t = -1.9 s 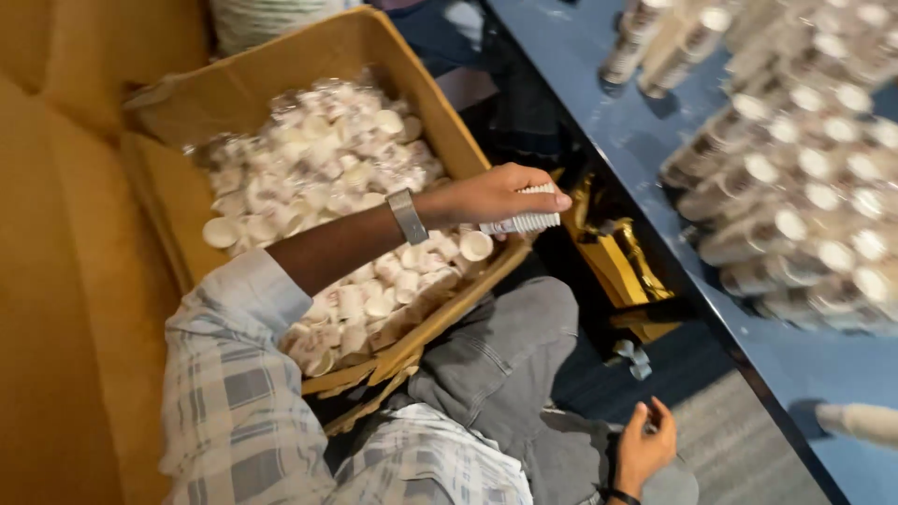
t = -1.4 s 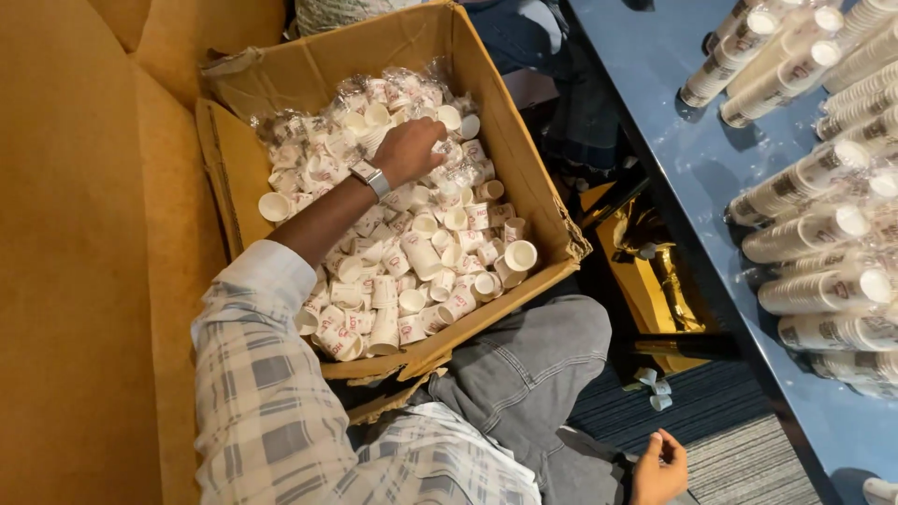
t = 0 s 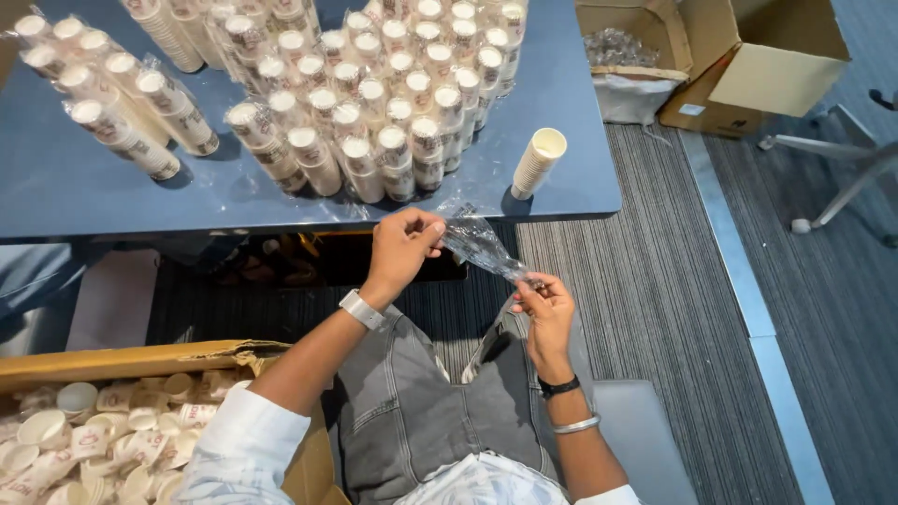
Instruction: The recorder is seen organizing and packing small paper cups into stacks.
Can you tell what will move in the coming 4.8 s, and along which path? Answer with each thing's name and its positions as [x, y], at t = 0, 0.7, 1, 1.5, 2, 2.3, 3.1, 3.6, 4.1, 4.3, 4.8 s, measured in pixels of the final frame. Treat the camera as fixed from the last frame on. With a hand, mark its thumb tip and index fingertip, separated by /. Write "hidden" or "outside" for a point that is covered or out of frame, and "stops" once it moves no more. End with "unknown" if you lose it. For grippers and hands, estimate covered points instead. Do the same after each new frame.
clear plastic sleeve: [484, 248] [487, 279] [489, 283] [467, 291] [483, 317] [487, 294] [482, 291] [472, 283] [480, 250] [479, 234] [478, 233]
left hand: [443, 225]/[445, 226] [489, 284]/[486, 260] [494, 285]/[487, 264] [478, 259]/[476, 260] [476, 261]/[474, 265] [467, 249]/[469, 255] [466, 254]/[459, 238] [445, 222]/[439, 230] [503, 302]/[481, 261] [492, 327]/[488, 300] [467, 252]/[463, 250]
right hand: [523, 285]/[528, 274] [512, 272]/[511, 271] [512, 275]/[511, 274] [514, 269]/[516, 264] [510, 270]/[507, 262] [505, 283]/[493, 259] [497, 303]/[499, 317] [497, 305]/[498, 312] [504, 281]/[490, 300] [501, 269]/[489, 292] [593, 166]/[580, 152]

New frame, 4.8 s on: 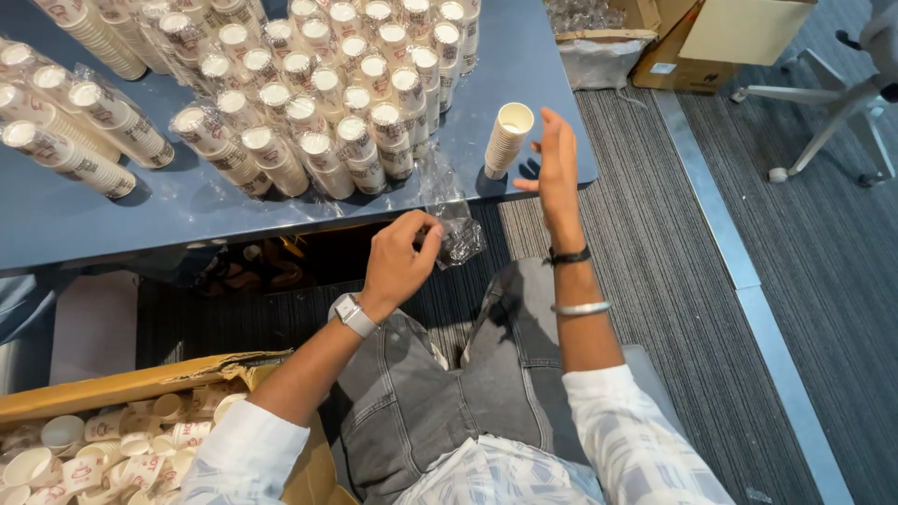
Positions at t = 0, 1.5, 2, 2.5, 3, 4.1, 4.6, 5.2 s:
tall stack of paper cups: [507, 139] [511, 267] [503, 250] [487, 245] [468, 238] [473, 257] [465, 269] [458, 279]
clear plastic sleeve: [449, 210] [460, 180] [468, 173] [461, 203] [469, 240] [488, 251] [472, 260] [458, 279]
left hand: [439, 231]/[435, 229] [462, 232]/[456, 226] [469, 253]/[466, 242] [485, 270]/[480, 260] [501, 310]/[503, 295] [471, 287]/[470, 250] [486, 295]/[478, 228] [475, 293]/[466, 254]
right hand: [558, 128]/[545, 115] [539, 277]/[520, 249] [529, 265]/[518, 235] [502, 262]/[504, 226] [498, 249]/[503, 241] [539, 244]/[540, 229] [483, 259]/[488, 250] [462, 276]/[472, 265]

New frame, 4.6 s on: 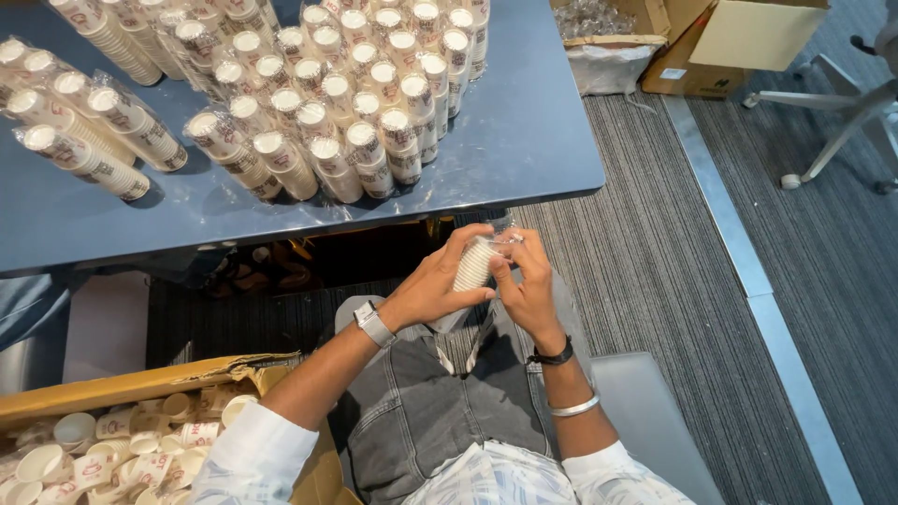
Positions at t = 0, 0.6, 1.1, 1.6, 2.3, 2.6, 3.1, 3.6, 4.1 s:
tall stack of paper cups: [471, 269] [464, 279] [485, 282] [551, 117] outside outside outside stops
clear plastic sleeve: [478, 261] [464, 279] [485, 282] [551, 117] outside outside outside stops
left hand: [492, 296]/[485, 229] [482, 294]/[473, 254] [459, 240]/[474, 257] [454, 228]/[466, 247] [471, 243]/[476, 257] [476, 246]/[478, 261] [474, 247]/[479, 264] [476, 251]/[476, 270] [468, 280]/[453, 275]
right hand: [490, 259]/[494, 251] [468, 276]/[478, 266] [461, 285]/[477, 239] [531, 141]/[556, 138] [517, 14]/outside [501, 8]/outside outside outside [550, 23]/[527, 23]

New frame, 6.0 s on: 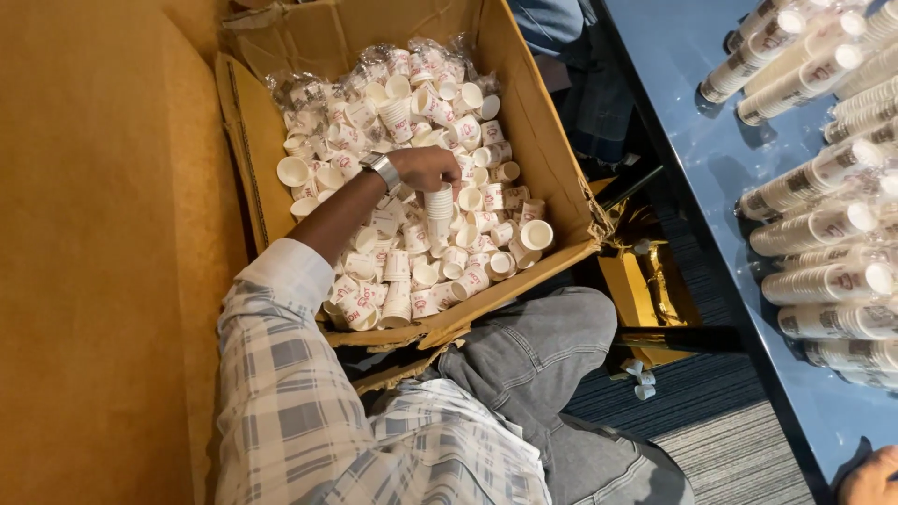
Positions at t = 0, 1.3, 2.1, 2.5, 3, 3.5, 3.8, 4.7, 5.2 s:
short stack of paper cups: [438, 213] [443, 213] [459, 194] [680, 257] outside [793, 482] [795, 476] [799, 478] [794, 464]
left hand: [443, 188]/[453, 193] [439, 197]/[456, 203] [464, 187]/[468, 186] [705, 237]/[699, 257] outside/[833, 496] [862, 497]/[807, 494] [869, 492]/[815, 493] [867, 496]/[813, 493] [865, 483]/[810, 481]
right hand: [891, 453]/[869, 435] [892, 453]/[872, 443] [894, 463]/outside [806, 435]/[893, 444] outside outside outside outside outside

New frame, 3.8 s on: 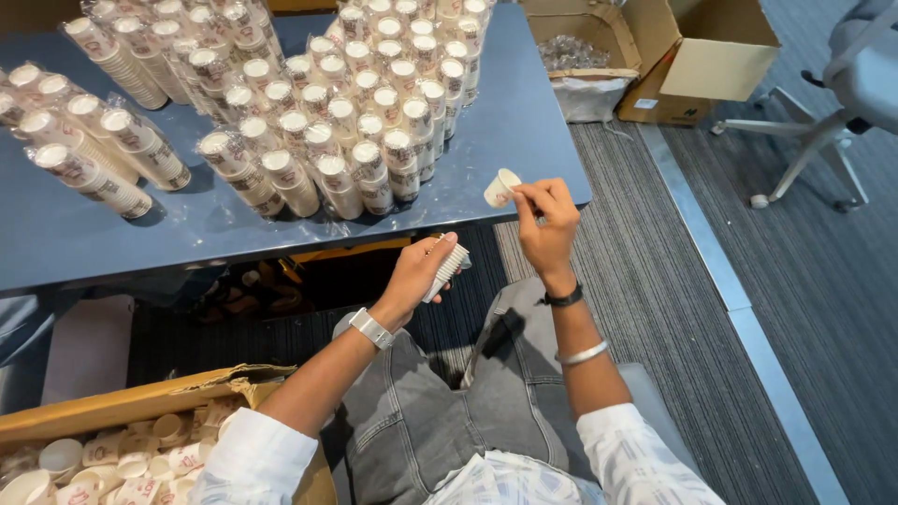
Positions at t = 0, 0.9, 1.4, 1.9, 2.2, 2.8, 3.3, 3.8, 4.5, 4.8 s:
small paper cup: hidden hidden hidden hidden hidden [505, 167] [497, 185] stops
small paper cup: hidden hidden hidden hidden hidden hidden hidden hidden [491, 188] [503, 170]
right hand: [514, 194]/[513, 186] [472, 252]/[469, 251] [508, 182]/[509, 177] [471, 250]/[466, 244] [465, 254]/[462, 251] [510, 182]/[512, 176] [506, 193]/[503, 185] [466, 251]/[465, 247] [505, 200]/[507, 200] [514, 181]/[514, 176]

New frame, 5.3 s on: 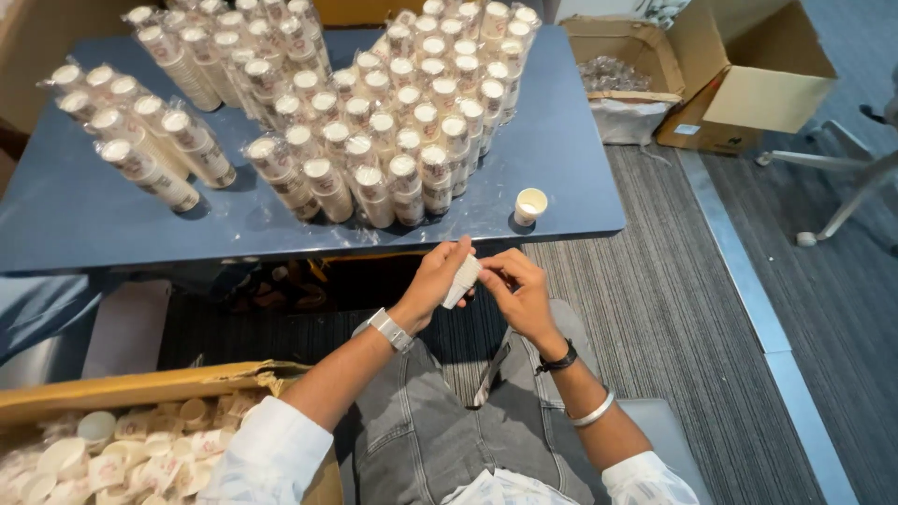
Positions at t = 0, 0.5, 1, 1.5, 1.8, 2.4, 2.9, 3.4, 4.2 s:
left hand: [463, 239]/[475, 253] [473, 253]/[475, 248] [470, 251]/[475, 250] [473, 247]/[480, 248] [475, 251]/[481, 252] [478, 256]/[479, 255] [476, 255]/[476, 253] [475, 255]/[477, 255] [462, 241]/[476, 247]
right hand: [483, 272]/[480, 263] [491, 272]/[490, 262] [548, 206]/[545, 198] [521, 224]/[545, 183] [485, 275]/[491, 252] [490, 275]/[490, 266] [552, 216]/[556, 213] [545, 207]/[544, 198] [489, 264]/[488, 260]

